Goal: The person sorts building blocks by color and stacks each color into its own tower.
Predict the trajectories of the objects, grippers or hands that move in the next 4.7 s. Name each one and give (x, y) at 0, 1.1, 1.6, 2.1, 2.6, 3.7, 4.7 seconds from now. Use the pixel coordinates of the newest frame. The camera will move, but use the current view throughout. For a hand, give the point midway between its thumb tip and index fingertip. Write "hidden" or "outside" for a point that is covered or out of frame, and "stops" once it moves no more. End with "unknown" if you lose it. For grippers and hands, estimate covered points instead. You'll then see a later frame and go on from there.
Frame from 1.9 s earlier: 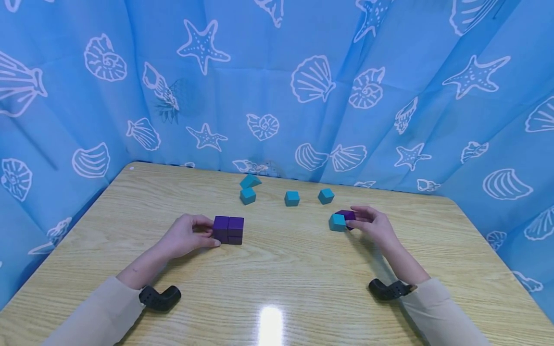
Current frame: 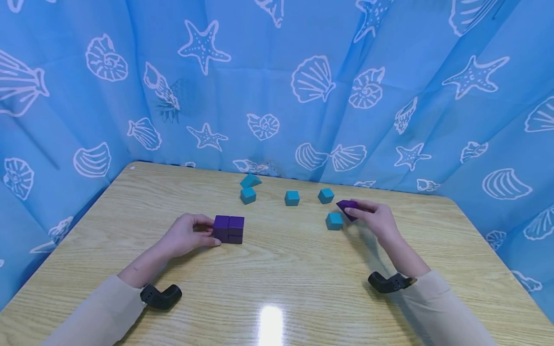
purple triangular block: (347, 208) (318, 203) (300, 203) (278, 206) (265, 209) (238, 214) (228, 218)
right hand: (355, 204) (326, 201) (308, 202) (287, 205) (271, 207) (242, 212) (231, 215)

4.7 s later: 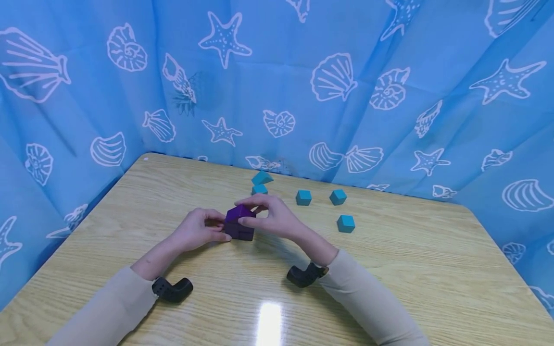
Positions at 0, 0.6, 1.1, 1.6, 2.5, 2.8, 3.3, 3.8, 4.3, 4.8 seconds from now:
left hand: (235, 229) (235, 230) (231, 228) (232, 206) (252, 192) (253, 192) (254, 194) (254, 195) (254, 191) (258, 188)
right hand: (243, 212) (245, 216) (255, 205) (271, 198) (267, 192) (264, 192) (257, 196) (257, 196) (257, 192) (262, 189)

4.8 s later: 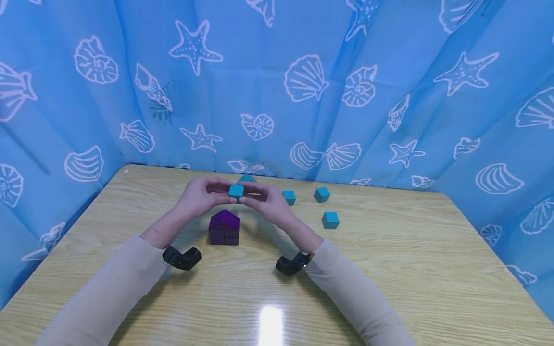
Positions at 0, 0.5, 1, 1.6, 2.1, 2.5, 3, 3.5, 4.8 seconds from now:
teal cube: (236, 192) (249, 193) (266, 200) (279, 213) (281, 225) (280, 228) stops
left hand: (240, 191) (253, 192) (270, 200) (285, 216) (287, 227) stops
right hand: (244, 192) (258, 192) (274, 199) (288, 214) (289, 224) (288, 227) (287, 228) (300, 201) (293, 197)

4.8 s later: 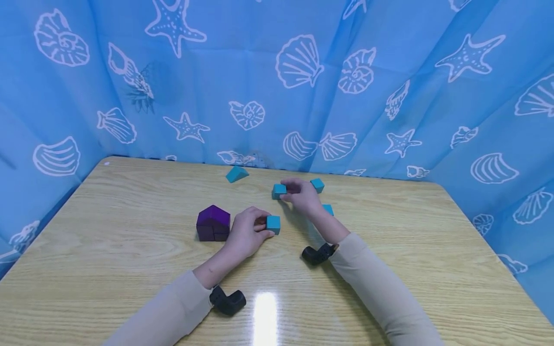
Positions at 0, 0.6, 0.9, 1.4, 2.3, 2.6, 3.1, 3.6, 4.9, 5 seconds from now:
teal cube: (279, 191) (279, 198) (281, 205) (289, 210) (287, 225) stops
right hand: (286, 189) (287, 196) (289, 202) (296, 208) (294, 224) (294, 224) (301, 220) (331, 203) (331, 211) (331, 211)

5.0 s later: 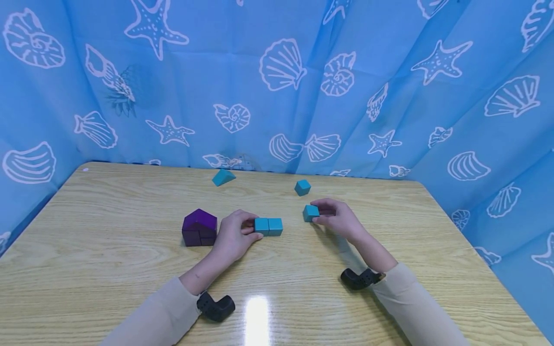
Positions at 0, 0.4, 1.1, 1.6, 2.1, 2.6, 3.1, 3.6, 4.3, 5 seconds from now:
teal cube: (311, 212) (309, 214) (296, 212) (281, 212) (267, 216) (263, 218) stops
right hand: (318, 211) (316, 213) (303, 210) (288, 211) (274, 214) (271, 215) (270, 216) (270, 217) (306, 186) (313, 184)

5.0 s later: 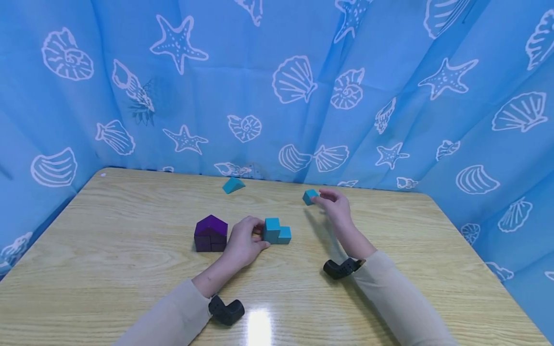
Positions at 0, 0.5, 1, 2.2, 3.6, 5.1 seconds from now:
teal cube: (310, 197) (309, 197) (311, 196) (302, 208) (289, 226) (286, 225)
right hand: (321, 194) (318, 192) (316, 193) (308, 205) (292, 225) (289, 219)

